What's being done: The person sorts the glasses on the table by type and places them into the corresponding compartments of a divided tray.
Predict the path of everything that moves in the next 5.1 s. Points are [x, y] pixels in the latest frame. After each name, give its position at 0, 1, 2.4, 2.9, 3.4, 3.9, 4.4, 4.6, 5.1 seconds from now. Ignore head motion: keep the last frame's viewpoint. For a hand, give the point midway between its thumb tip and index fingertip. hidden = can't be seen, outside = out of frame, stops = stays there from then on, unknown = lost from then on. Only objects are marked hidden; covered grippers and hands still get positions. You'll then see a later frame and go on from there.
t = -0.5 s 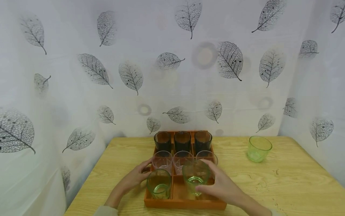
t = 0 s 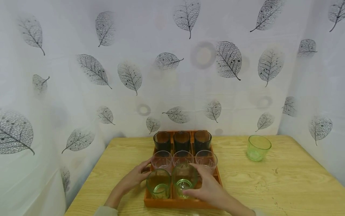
right hand: [186, 177] [196, 172] [245, 165] [262, 165] [276, 162] [274, 154] [269, 148] [266, 146] [261, 143]

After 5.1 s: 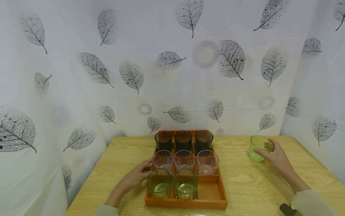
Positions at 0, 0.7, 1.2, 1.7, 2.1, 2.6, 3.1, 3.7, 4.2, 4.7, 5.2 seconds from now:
green transparent glass: [260, 149] [264, 152] [268, 161] [267, 170] [257, 173] [241, 172] [226, 171] [210, 174] [209, 176] [209, 181] [212, 184]
right hand: [264, 144] [267, 147] [270, 155] [268, 165] [258, 167] [241, 167] [225, 166] [210, 170] [208, 171] [209, 176] [216, 174]

